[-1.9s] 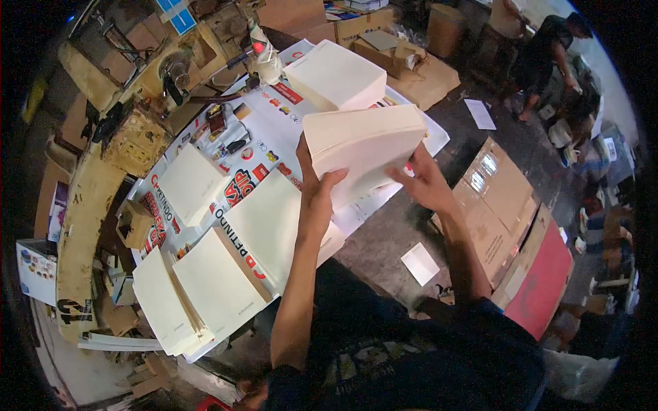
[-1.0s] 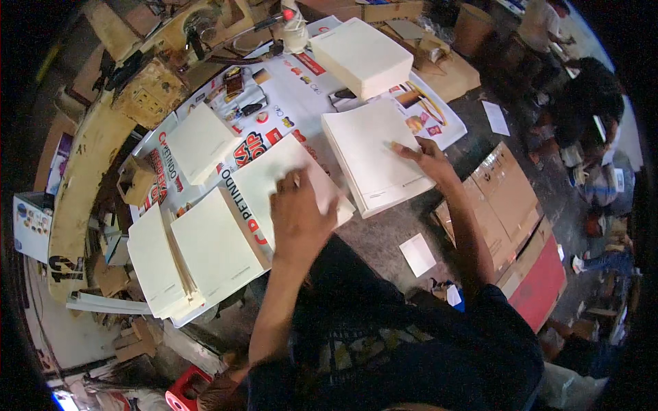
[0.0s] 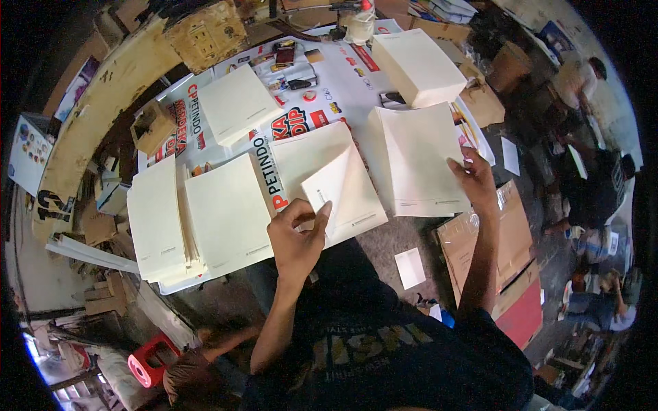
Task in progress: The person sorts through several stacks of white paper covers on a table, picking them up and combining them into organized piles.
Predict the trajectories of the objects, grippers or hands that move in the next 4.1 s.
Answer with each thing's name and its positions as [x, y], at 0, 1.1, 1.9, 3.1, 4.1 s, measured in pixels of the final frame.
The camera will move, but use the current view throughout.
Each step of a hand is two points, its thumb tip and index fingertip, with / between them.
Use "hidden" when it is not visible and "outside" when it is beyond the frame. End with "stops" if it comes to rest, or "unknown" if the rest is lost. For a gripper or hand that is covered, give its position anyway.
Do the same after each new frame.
white paper sheets: [424, 159] [248, 205] hidden hidden hidden
white paper sheets: hidden hidden [460, 150] [420, 156] [223, 221]
left hand: [325, 206]/[320, 210] [203, 263]/[196, 249] [393, 142]/[395, 133] [270, 227]/[265, 223] [196, 247]/[189, 244]
right hand: [448, 159]/[452, 147] [276, 201]/[277, 194] [483, 188]/[487, 176] [448, 167]/[443, 149] [248, 234]/[238, 208]

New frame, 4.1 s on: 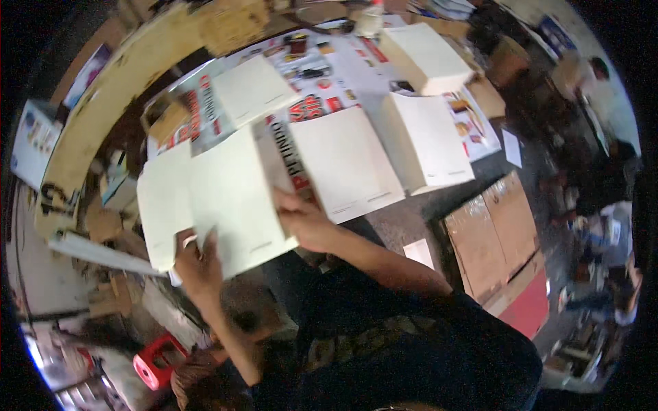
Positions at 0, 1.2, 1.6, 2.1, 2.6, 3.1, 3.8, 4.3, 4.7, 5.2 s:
thick stack of white paper: [345, 164] [345, 164] [345, 164] [345, 164] [345, 164] [338, 164] [364, 224] [333, 125] [353, 125] [353, 128]
left hand: [209, 232]/[201, 231] [429, 122]/[401, 126] [433, 115]/[409, 122] [374, 121]/[353, 97] [220, 215]/[203, 196] [330, 171]/[292, 165] [338, 239]/[321, 226] [323, 165]/[285, 120] [283, 127]/[275, 105] [327, 154]/[312, 146]
right hand: [267, 215]/[254, 190] [428, 149]/[433, 142] [429, 156]/[433, 152] [498, 130]/[499, 122] [317, 190]/[322, 183] [364, 157]/[382, 128] [403, 225]/[403, 213] [373, 154]/[378, 115] [386, 140]/[403, 91] [374, 150]/[396, 106]

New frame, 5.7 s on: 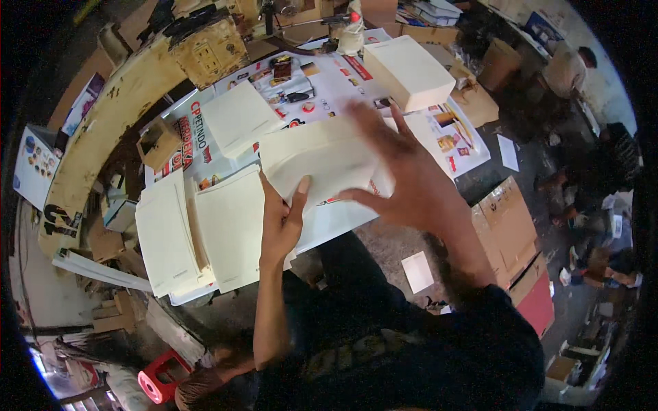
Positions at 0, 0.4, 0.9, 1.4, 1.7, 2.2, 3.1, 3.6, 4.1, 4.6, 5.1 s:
thick stack of white paper: [321, 159] [338, 151] [333, 176] stops
stack of cream paper: [231, 228] [231, 228] [231, 228] [242, 228] [263, 275] [201, 216] [228, 219] [243, 215] stops
white paper sheets: hidden hidden hidden hidden hidden hidden hidden hidden hidden [411, 163] [377, 159]
left hand: [308, 181]/[281, 156] [302, 174]/[281, 154] [220, 235]/[199, 232] [224, 246]/[214, 238] [236, 284]/[225, 275] [206, 255]/[187, 237] [230, 243]/[214, 233] [229, 227]/[221, 212] [281, 216]/[273, 197] [367, 218]/[352, 197] [283, 252]/[264, 229]
right hand: [357, 182]/[362, 100] [348, 185]/[363, 147] [351, 183]/[366, 172] [261, 245]/[289, 204] [306, 281]/[319, 248] [260, 217]/[263, 189] [271, 208]/[264, 166] [265, 216]/[278, 203] [445, 156]/[451, 146] [447, 174]/[454, 163] [416, 171]/[417, 153]

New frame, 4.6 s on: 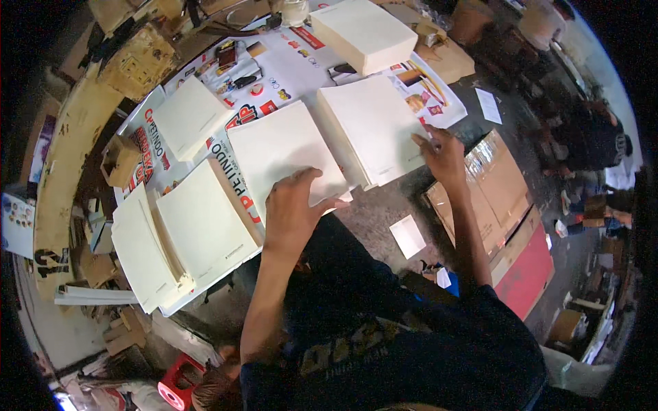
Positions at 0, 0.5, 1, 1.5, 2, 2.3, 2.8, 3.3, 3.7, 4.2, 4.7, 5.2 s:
white paper sheets: [375, 128] [332, 132] [267, 169] [196, 247] hidden hidden hidden hidden hidden hidden hidden hidden
white paper sheets: hidden hidden hidden hidden [481, 98] [496, 107] [382, 116] [387, 116] [306, 147] [292, 166] [283, 132] [215, 254]
left hand: [331, 197]/[312, 178] [249, 249]/[225, 230] [149, 293]/[154, 267] [173, 278]/[144, 263] [388, 138]/[381, 121] [418, 154]/[407, 137] [346, 196]/[320, 162] [289, 195]/[280, 198] [271, 257]/[235, 227] [202, 258]/[203, 270] [177, 303]/[177, 296] [205, 288]/[205, 287]
right hand: [417, 136]/[425, 123] [378, 138]/[377, 118] [296, 171]/[298, 148] [234, 242]/[225, 214] [502, 127]/[504, 107] [519, 131]/[516, 116] [431, 113]/[422, 99] [425, 121]/[413, 104] [353, 134]/[355, 110] [323, 163]/[320, 141] [331, 126]/[337, 90] [257, 233]/[246, 206]

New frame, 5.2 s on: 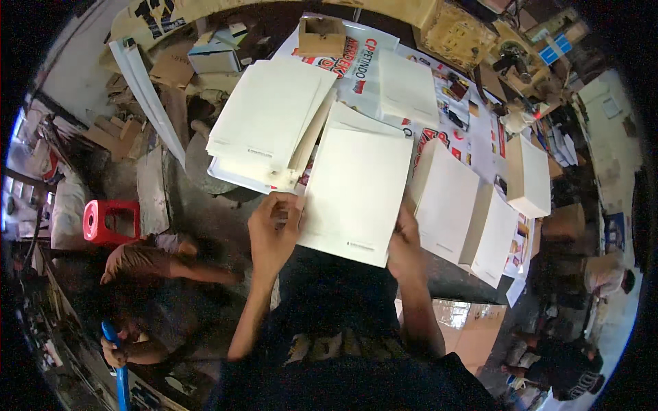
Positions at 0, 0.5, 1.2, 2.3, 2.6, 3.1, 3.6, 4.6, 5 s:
white paper sheets: [356, 195] [310, 155] [299, 107] hidden hidden hidden hidden hidden hidden
white paper sheets: hidden hidden [486, 238] [454, 221] [442, 224] [451, 212] [417, 195] hidden hidden
white paper sheets: hidden hidden hidden hidden hidden hidden hidden [524, 266] [521, 293]
left hand: [296, 201]/[294, 201] [266, 159]/[256, 147] [421, 220]/[432, 201] [396, 214]/[392, 197] [358, 226]/[359, 193] [325, 185]/[322, 183] [263, 170]/[275, 155] [497, 230]/[505, 221] [493, 268]/[489, 253]
right hand: [379, 214]/[388, 189] [378, 232]/[372, 212] [493, 264]/[506, 261] [484, 251]/[490, 240] [466, 240]/[465, 233] [468, 233]/[471, 221] [439, 212]/[450, 203] [533, 299]/[540, 289] [520, 315]/[524, 307]

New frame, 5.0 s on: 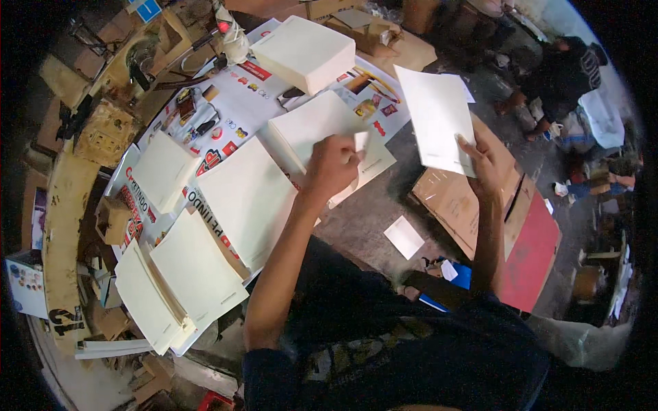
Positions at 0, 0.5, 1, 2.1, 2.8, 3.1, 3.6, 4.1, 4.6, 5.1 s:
white paper sheets: [437, 120] [344, 142] [290, 179] [219, 252] [150, 287] hidden hidden hidden hidden hidden
white paper sheets: hidden hidden hidden hidden hidden [336, 144] [322, 153] [263, 199] [204, 256] [187, 294]
left hand: [370, 158]/[353, 151] [296, 231]/[279, 215] [247, 295]/[217, 276] [185, 311]/[181, 306] [138, 327]/[125, 326] [261, 230]/[253, 215] [229, 258]/[228, 256] [222, 290]/[213, 281] [182, 310]/[175, 302] [178, 311]/[171, 304]
right hand: [461, 137]/[458, 123] [377, 114]/[365, 116] [310, 174]/[313, 153] [225, 264]/[214, 241] [374, 147]/[389, 122] [379, 150]/[388, 134] [366, 164]/[365, 146] [288, 198]/[291, 180] [230, 251]/[232, 233] [217, 291]/[212, 272]

